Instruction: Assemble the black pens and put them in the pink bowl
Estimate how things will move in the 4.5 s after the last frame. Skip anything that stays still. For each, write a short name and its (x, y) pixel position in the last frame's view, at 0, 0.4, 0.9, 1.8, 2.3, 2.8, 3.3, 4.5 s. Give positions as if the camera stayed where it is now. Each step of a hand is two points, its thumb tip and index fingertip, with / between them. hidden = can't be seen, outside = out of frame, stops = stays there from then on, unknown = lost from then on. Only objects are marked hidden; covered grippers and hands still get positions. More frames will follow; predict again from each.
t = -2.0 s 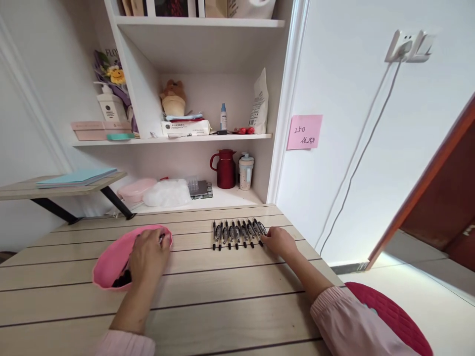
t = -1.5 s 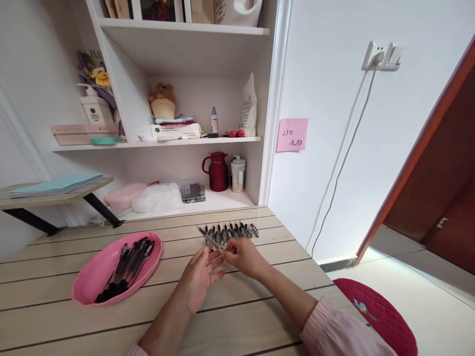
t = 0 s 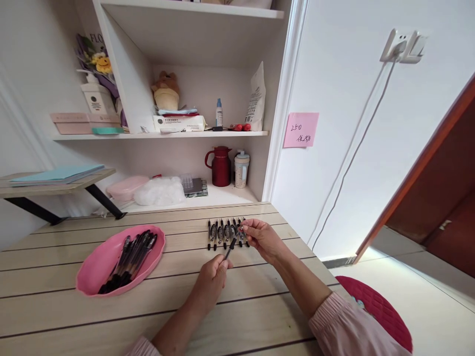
clear and black pen cap: hidden hidden hidden hidden hidden hidden (255, 226) (239, 238)
right hand: (243, 228)/(242, 226) (239, 231)/(239, 230) (236, 235)/(236, 235) (235, 236)/(236, 238) (234, 238)/(236, 239) (235, 239)/(235, 240) (258, 226)/(258, 222) (233, 243)/(234, 240)

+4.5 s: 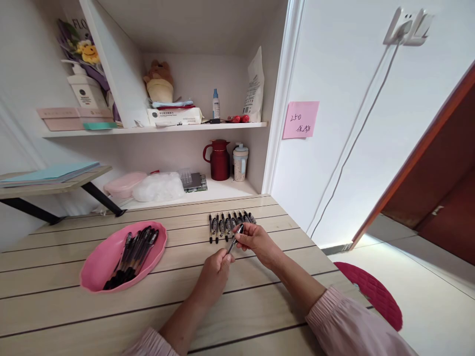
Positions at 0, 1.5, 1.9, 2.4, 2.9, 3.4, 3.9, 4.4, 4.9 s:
black pen: (232, 245) (234, 252) (227, 242) (129, 243) hidden hidden hidden hidden hidden
black pen: hidden hidden hidden hidden (252, 226) (226, 235) (224, 232) (227, 232) (230, 233)
clear and black pen cap: (240, 230) (239, 241) (233, 230) hidden hidden hidden hidden hidden hidden
left hand: (230, 256)/(234, 265) (232, 260)/(240, 269) (222, 254)/(228, 258) (123, 251)/(127, 254) (204, 245)/(207, 239) (225, 233)/(227, 232) (227, 235)/(230, 240) (230, 238)/(234, 242) (233, 240)/(237, 243)
right hand: (235, 236)/(235, 233) (241, 236)/(237, 232) (243, 232)/(234, 231) (254, 222)/(248, 225) (257, 232)/(259, 233) (237, 246)/(237, 249) (260, 223)/(259, 218) (256, 223)/(255, 219) (243, 209)/(244, 208)

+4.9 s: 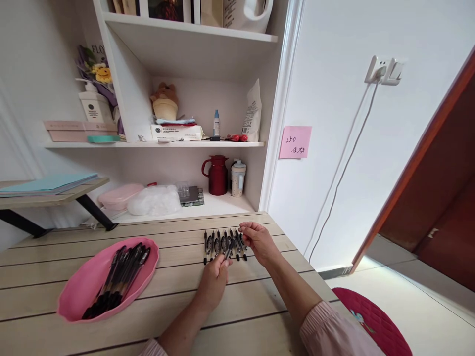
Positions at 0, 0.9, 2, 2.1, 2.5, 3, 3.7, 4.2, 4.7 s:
clear and black pen cap: hidden hidden hidden hidden hidden hidden hidden (247, 238) (253, 226)
right hand: (241, 229)/(242, 227) (234, 236)/(237, 241) (235, 241)/(239, 243) (235, 240)/(240, 243) (236, 239)/(239, 241) (236, 239)/(237, 240) (236, 237)/(239, 242) (254, 241)/(249, 244) (256, 231)/(253, 228)

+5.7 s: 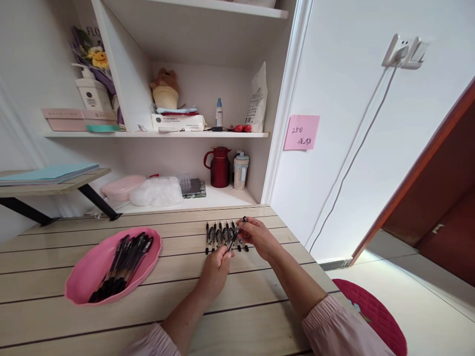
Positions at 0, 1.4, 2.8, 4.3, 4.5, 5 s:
black pen: (231, 244) (132, 232) hidden hidden hidden hidden
black pen: hidden (243, 237) (198, 243) (224, 253) stops
clear and black pen cap: (243, 222) (135, 224) hidden hidden hidden hidden
left hand: (230, 254)/(234, 260) (130, 247)/(133, 252) (204, 251)/(207, 254) (224, 266)/(227, 275) stops
right hand: (239, 224)/(238, 225) (256, 230)/(252, 235) (249, 233)/(248, 238) (234, 235)/(234, 232) (234, 238)/(232, 234) (234, 239)/(233, 238)

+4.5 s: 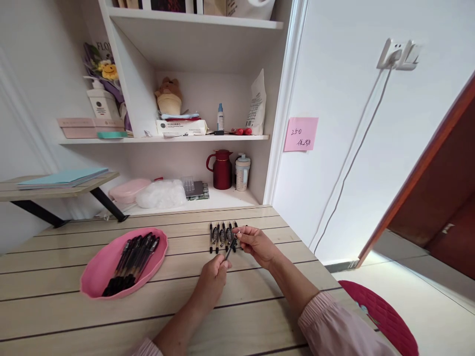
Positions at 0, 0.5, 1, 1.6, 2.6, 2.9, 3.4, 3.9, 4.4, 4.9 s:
clear and black pen cap: hidden hidden hidden hidden hidden hidden hidden hidden (251, 228) (244, 221)
left hand: (228, 263)/(231, 271) (229, 264)/(232, 273) (228, 263)/(231, 272) (228, 263)/(231, 272) (228, 264)/(229, 274) (227, 263)/(229, 272) (228, 260)/(231, 267) (224, 258)/(225, 267) (222, 256)/(224, 263) (225, 259)/(226, 268)
right hand: (237, 236)/(235, 233) (237, 237)/(237, 236) (236, 238)/(240, 239) (236, 238)/(238, 237) (235, 238)/(240, 241) (235, 237)/(239, 240) (237, 234)/(234, 235) (246, 222)/(244, 230) (253, 231)/(252, 228) (244, 222)/(245, 222)

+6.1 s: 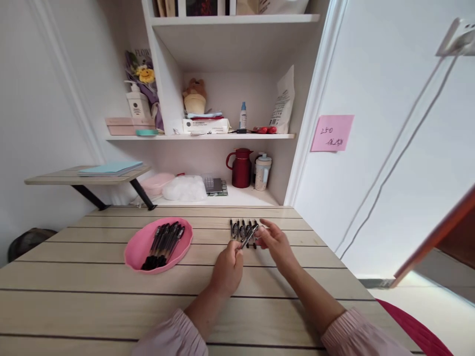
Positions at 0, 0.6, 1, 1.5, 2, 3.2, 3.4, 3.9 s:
black pen: (247, 238) (165, 228) hidden hidden hidden hidden hidden hidden
black pen: hidden (259, 233) (259, 233) (258, 232) (221, 242) (241, 237) (243, 236) (245, 235)
left hand: (239, 252)/(243, 248) (160, 238)/(161, 241) (185, 229)/(184, 226) (240, 257)/(245, 257) (225, 234)/(226, 233) (243, 241)/(247, 245) (244, 241)/(247, 246) (248, 241)/(249, 244)
right hand: (259, 228)/(258, 223) (275, 230)/(273, 232) (274, 237)/(272, 239) (264, 242)/(266, 245) (241, 256)/(243, 255) (254, 222)/(253, 222) (253, 223)/(252, 223) (250, 226)/(252, 228)

